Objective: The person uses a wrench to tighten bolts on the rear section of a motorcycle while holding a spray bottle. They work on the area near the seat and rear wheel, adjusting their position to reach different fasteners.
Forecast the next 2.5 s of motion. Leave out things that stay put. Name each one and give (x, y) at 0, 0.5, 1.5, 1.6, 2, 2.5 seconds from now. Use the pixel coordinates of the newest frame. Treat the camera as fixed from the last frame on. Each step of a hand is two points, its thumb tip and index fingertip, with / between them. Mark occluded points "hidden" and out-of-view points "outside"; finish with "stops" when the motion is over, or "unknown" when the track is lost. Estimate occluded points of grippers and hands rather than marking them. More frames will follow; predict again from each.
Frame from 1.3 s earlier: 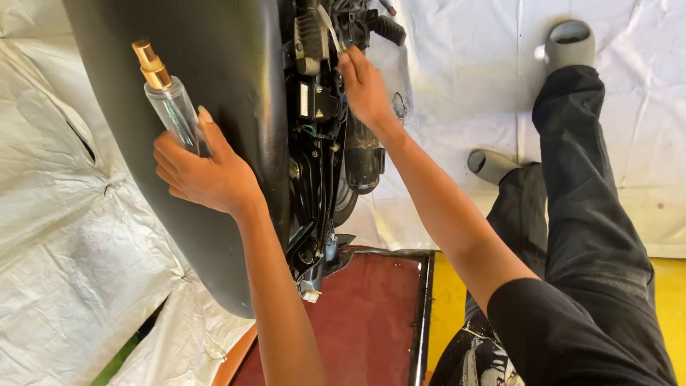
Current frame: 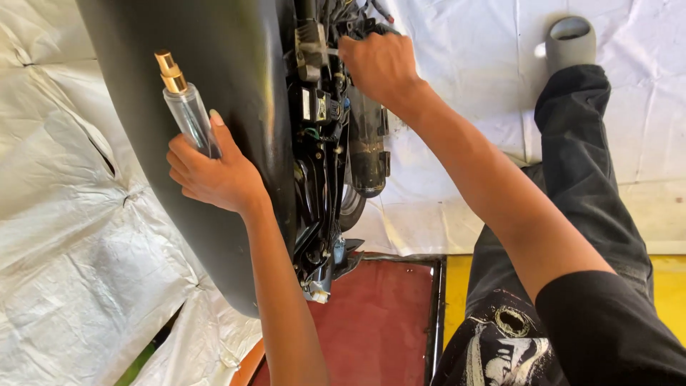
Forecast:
clear spray bottle with gold nozzle: (188, 110) (196, 124) (188, 117) (187, 114) (185, 115) (183, 119)
small white toothbrush-like tool: (330, 51) (331, 69) (330, 48) (329, 37) (309, 38) (322, 53)
left hand: (213, 115)/(199, 139) (212, 118)/(198, 142) (209, 120)/(197, 146) (209, 120)/(197, 144) (206, 122)/(192, 146) (205, 126)/(189, 150)
right hand: (348, 48)/(360, 51) (350, 56)/(356, 63) (361, 52)/(365, 63) (348, 38)/(361, 48) (328, 42)/(338, 51) (342, 63)/(350, 75)

